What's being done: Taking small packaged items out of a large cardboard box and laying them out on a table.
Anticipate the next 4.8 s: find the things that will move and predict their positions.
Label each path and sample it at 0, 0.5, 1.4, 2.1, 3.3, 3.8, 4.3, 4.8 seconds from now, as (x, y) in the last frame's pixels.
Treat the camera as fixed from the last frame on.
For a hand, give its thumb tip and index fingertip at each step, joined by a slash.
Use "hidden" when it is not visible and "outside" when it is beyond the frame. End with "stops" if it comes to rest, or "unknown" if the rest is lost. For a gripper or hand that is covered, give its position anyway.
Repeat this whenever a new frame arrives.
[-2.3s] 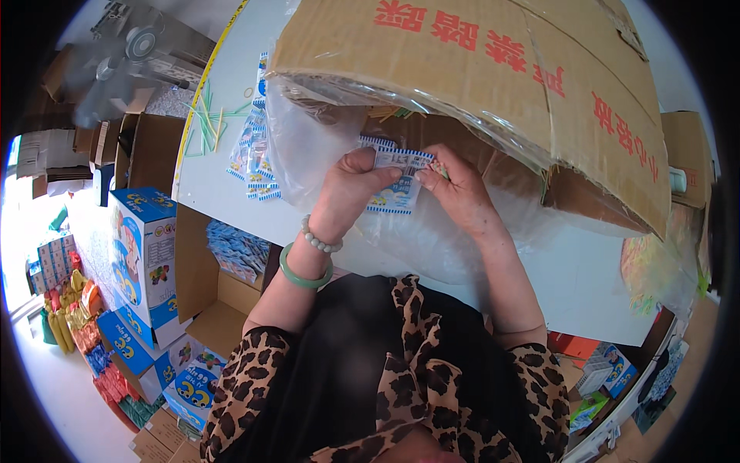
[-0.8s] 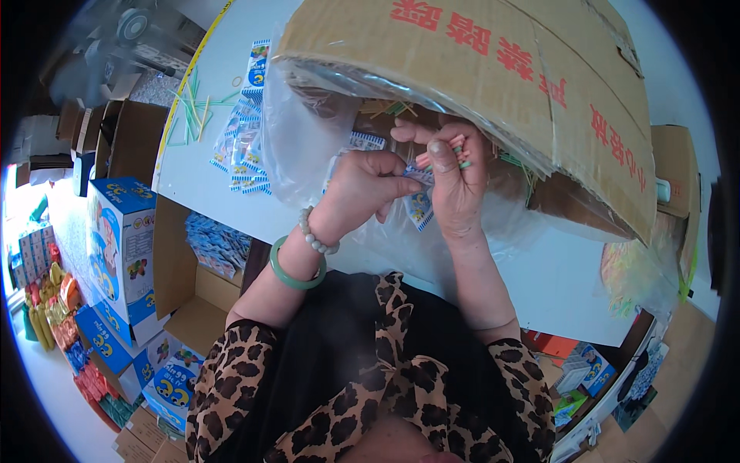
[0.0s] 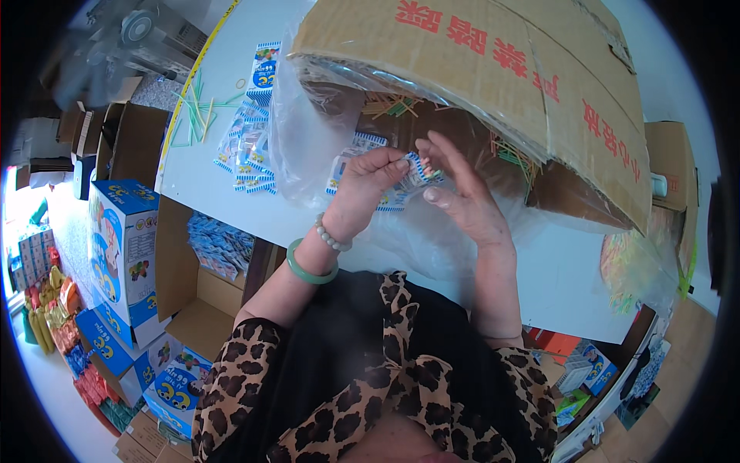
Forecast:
blue and white candy packet: (407, 182) (400, 183) (258, 146) (256, 161) stops
blue and white candy packet: hidden hidden hidden (360, 161) (360, 161) (359, 165) (381, 166) (400, 178)
bunch of pink candy straws: hidden hidden hidden hidden hidden (469, 130) (474, 140) (444, 174)
left hand: (404, 166)/(414, 160) (391, 191)/(401, 168) (267, 160)/(257, 150) (382, 210)/(393, 199) (354, 171)/(327, 168) (339, 169)/(327, 173) (361, 170)/(356, 169) (403, 169)/(395, 177)
right hand: (424, 184)/(424, 148) (427, 189)/(424, 184) (451, 90)/(456, 71) (454, 81)/(459, 60) (459, 130)/(464, 123) (462, 128)/(459, 126) (455, 140)/(452, 130) (420, 176)/(424, 168)

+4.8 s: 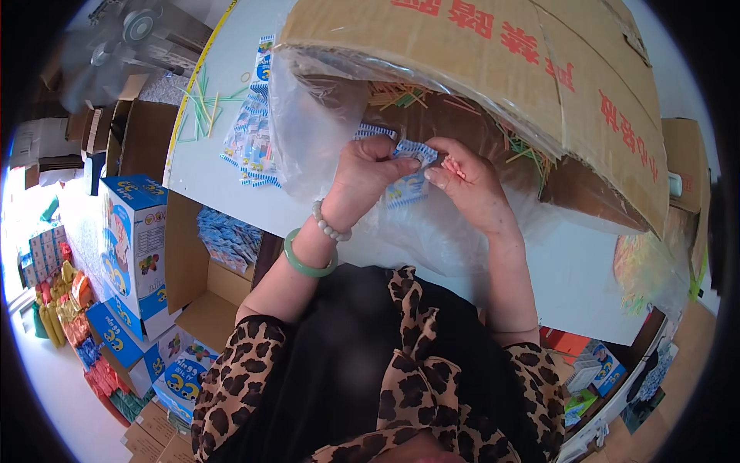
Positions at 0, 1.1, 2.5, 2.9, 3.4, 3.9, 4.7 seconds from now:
blue and white candy packet: (408, 172) (431, 193) (405, 195) (282, 211) (254, 150) (254, 139) (248, 150)
bunch of pink candy straws: (454, 168) (466, 144) hidden hidden hidden hidden hidden
left hand: (413, 163)/(404, 171) (432, 181)/(425, 181) (417, 177)/(426, 172) (297, 206)/(303, 197) (240, 144)/(240, 131) (236, 139)/(226, 115) (234, 145)/(218, 135)
right hand: (430, 170)/(434, 162) (462, 126)/(452, 129) (426, 174)/(412, 151) (409, 183)/(397, 162) (426, 80)/(436, 56) (422, 89)/(431, 70) (452, 58)/(456, 42)

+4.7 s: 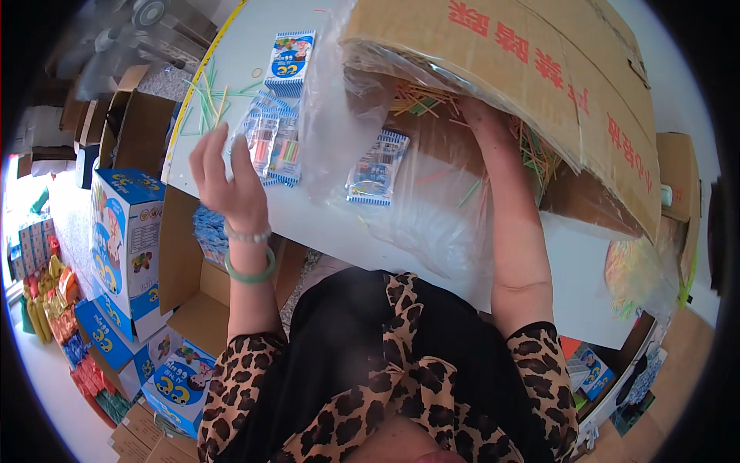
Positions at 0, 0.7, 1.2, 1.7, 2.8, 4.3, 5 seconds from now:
blue and white candy packet: (378, 167) (378, 167) (378, 167) (374, 161) (424, 172) (440, 197) (433, 195)
bunch of pink candy straws: hidden hidden hidden (462, 124) (453, 163) (478, 163) (474, 164)
left hand: (244, 141)/(230, 128) (469, 127)/(468, 119) (377, 162)/(351, 153) (359, 156)/(343, 161) (415, 162)/(413, 166) (442, 181)/(440, 186) (439, 182)/(439, 176)
right hand: (461, 69)/(466, 53) (463, 124)/(464, 114) (465, 127)/(469, 120) (462, 126)/(465, 119) (433, 167)/(435, 169) (489, 146)/(482, 148) (479, 145)/(468, 149)

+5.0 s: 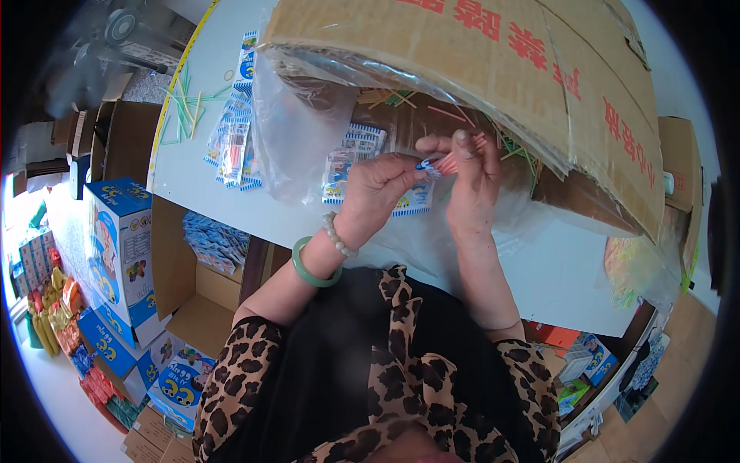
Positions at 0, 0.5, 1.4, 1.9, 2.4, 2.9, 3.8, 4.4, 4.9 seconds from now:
blue and white candy packet: (414, 190) (402, 181) (387, 194) (273, 188) (244, 149) (212, 158) (217, 146) stops
bunch of pink candy straws: (456, 156) (428, 161) hidden hidden hidden hidden hidden hidden hidden
left hand: (421, 176)/(421, 169) (397, 162)/(408, 162) (366, 208)/(376, 196) (248, 187)/(259, 174) (220, 151)/(229, 137) (194, 138)/(200, 136) (441, 129)/(442, 116) (400, 187)/(403, 181) (444, 124)/(444, 122)
right hand: (460, 136)/(450, 140) (413, 180)/(410, 155) (371, 211)/(362, 196) (439, 150)/(440, 139) (482, 91)/(503, 87) (496, 90)/(504, 65) (438, 126)/(442, 103) (469, 106)/(472, 96) (434, 128)/(438, 112)

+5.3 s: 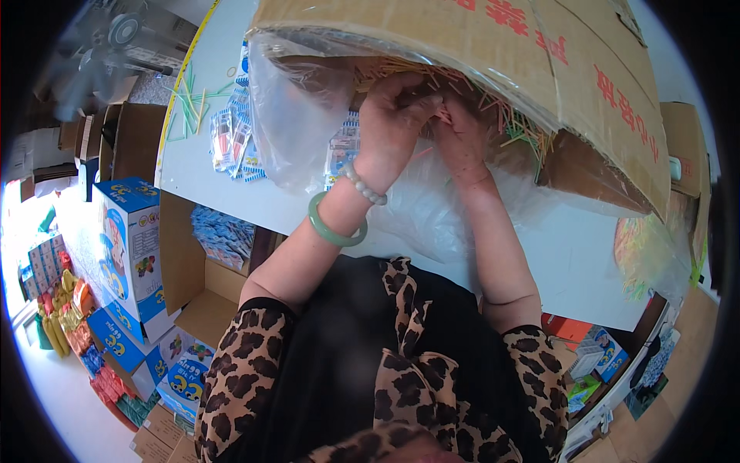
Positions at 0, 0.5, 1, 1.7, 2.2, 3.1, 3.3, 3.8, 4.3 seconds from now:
blue and white candy packet: (343, 148) (343, 148) (357, 149) (366, 148) (403, 154) (405, 160) (412, 170) (411, 155) (399, 174)
bunch of pink candy straws: (441, 115) (456, 108) (454, 110) (445, 125) (437, 138) (444, 130) (447, 120) (449, 134) hidden
left hand: (425, 101)/(424, 88) (360, 149)/(333, 146) (343, 146)/(326, 152) (361, 137)/(364, 121) (402, 141)/(403, 147) (402, 163)/(398, 161) (414, 164)/(412, 163) (414, 152)/(420, 143) (401, 152)/(415, 144)
right hand: (427, 111)/(430, 96) (443, 109)/(446, 106) (446, 109)/(452, 105) (453, 112)/(454, 110) (424, 127)/(428, 124) (445, 107)/(435, 115) (430, 110)/(427, 111) (434, 131)/(425, 134) (432, 152)/(418, 119)

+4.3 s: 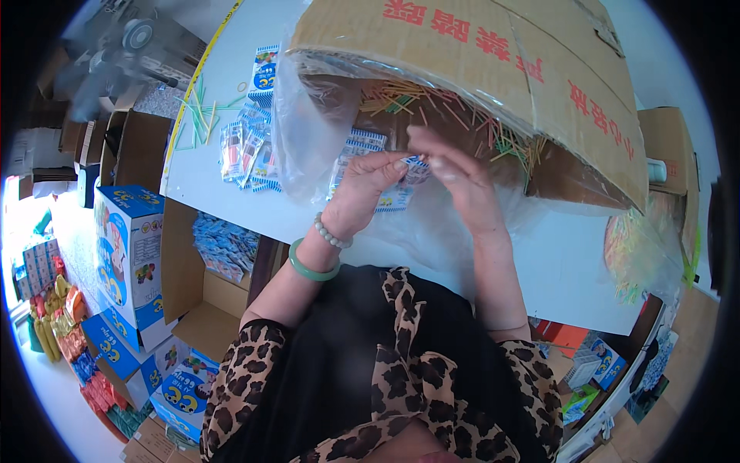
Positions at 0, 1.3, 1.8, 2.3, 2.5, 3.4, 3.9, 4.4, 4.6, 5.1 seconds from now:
blue and white candy packet: (231, 150) (231, 150) (252, 136) (259, 145) (251, 152) (251, 151) hidden hidden hidden hidden
blue and white candy packet: (402, 183) (239, 225) (275, 154) (263, 161) (253, 162) (256, 169) stops
single orange candy straw: hidden hidden hidden (305, 99) (305, 99) (307, 104) (314, 93) (320, 84) (315, 96) (301, 98)
left hand: (401, 166)/(414, 159) (234, 175)/(230, 175) (254, 138)/(237, 137) (270, 149)/(242, 148) (265, 151)/(246, 149) (272, 147)/(236, 123) (292, 119)/(288, 114) (290, 125)/(287, 119) (290, 125)/(288, 119) (284, 124)/(284, 116)
right hand: (430, 165)/(417, 136) (271, 212)/(271, 212) (313, 154)/(343, 142) (302, 154)/(326, 135) (292, 156)/(314, 131) (310, 123)/(321, 103) (321, 120)/(320, 117) (318, 99)/(323, 95) (320, 102)/(323, 96) (299, 106)/(296, 106)

